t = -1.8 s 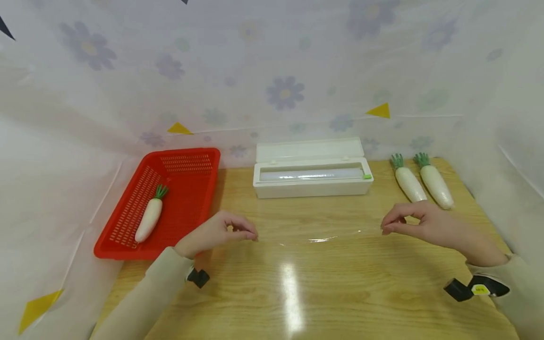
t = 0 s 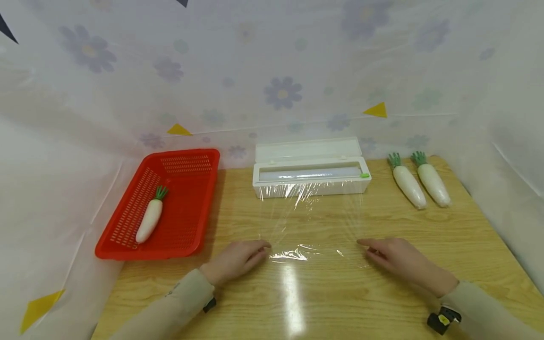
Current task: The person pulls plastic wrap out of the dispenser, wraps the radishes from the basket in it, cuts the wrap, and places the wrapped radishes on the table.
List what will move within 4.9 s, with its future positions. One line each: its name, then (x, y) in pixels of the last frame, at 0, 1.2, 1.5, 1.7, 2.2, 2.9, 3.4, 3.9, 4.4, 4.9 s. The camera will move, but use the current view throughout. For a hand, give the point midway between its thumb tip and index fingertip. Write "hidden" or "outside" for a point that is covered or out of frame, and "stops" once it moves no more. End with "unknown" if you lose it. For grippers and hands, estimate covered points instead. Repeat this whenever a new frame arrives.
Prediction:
white radish with green top: (150, 217) (150, 217) (150, 217) (150, 217) (150, 217) (155, 213) (158, 215) (157, 215) (160, 210) (174, 188)
left hand: (272, 254) (269, 255) (249, 213) (222, 184) (173, 170) (158, 197) (168, 206) (163, 217) (166, 209) (181, 188)

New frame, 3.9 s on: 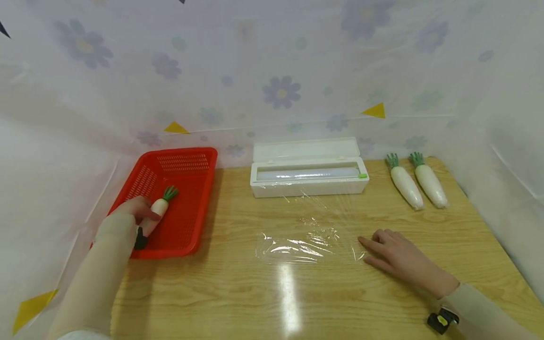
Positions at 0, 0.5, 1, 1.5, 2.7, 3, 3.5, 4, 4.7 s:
white radish with green top: (154, 214) (157, 209) (171, 187) (210, 180) (312, 231) stops
left hand: (160, 216) (162, 208) (178, 187) (215, 184) (313, 233) (319, 234) stops

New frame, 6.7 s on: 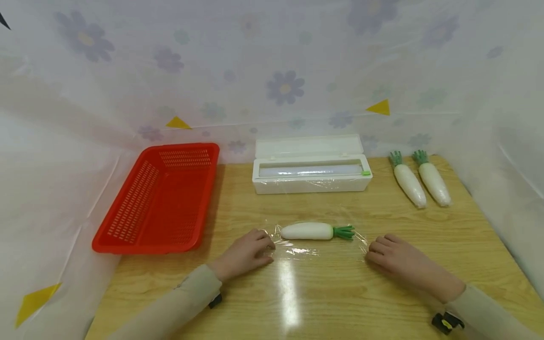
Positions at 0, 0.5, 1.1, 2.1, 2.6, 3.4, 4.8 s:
clear plastic wrap sheet: (315, 221) (316, 217) (316, 215) (314, 215) (314, 215) (313, 215) (310, 209)
left hand: (276, 256) (279, 254) (277, 234) (263, 230) (266, 218) (306, 238) (303, 224)
right hand: (371, 261) (372, 244) (371, 232) (367, 222) (356, 230) (332, 237) (320, 225)

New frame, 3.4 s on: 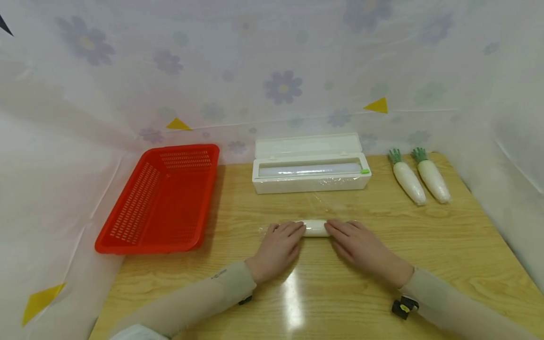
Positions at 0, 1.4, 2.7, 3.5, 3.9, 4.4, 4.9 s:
clear plastic wrap sheet: (313, 213) (310, 208) (309, 202) (308, 199) (309, 196) stops
white radish with green top: (313, 228) (309, 222) (308, 212) (308, 205) (309, 200) stops
left hand: (306, 236) (303, 222) (302, 212) (300, 206) (301, 202) (300, 202) (306, 198)
right hand: (332, 235) (320, 224) (320, 212) (321, 205) (322, 203) (323, 201) (346, 181)

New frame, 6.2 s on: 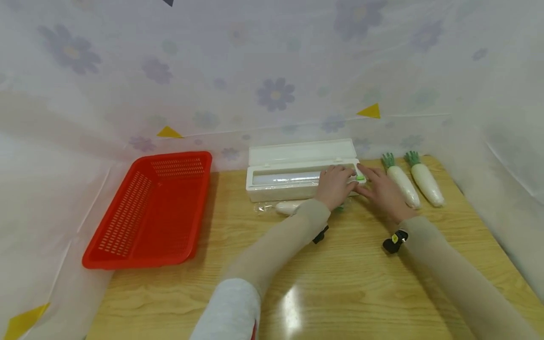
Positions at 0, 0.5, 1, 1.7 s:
green slide cutter of the dispenser: (360, 178) (361, 177) (355, 177) (335, 180)
left hand: (361, 179) (363, 177) (360, 178) (337, 179)

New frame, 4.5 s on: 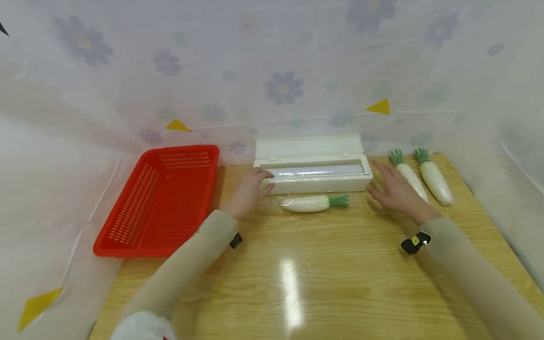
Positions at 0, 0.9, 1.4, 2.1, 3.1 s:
left hand: (276, 182) (304, 205) (304, 204) (299, 199) (302, 207)
right hand: (374, 175) (324, 205) stops

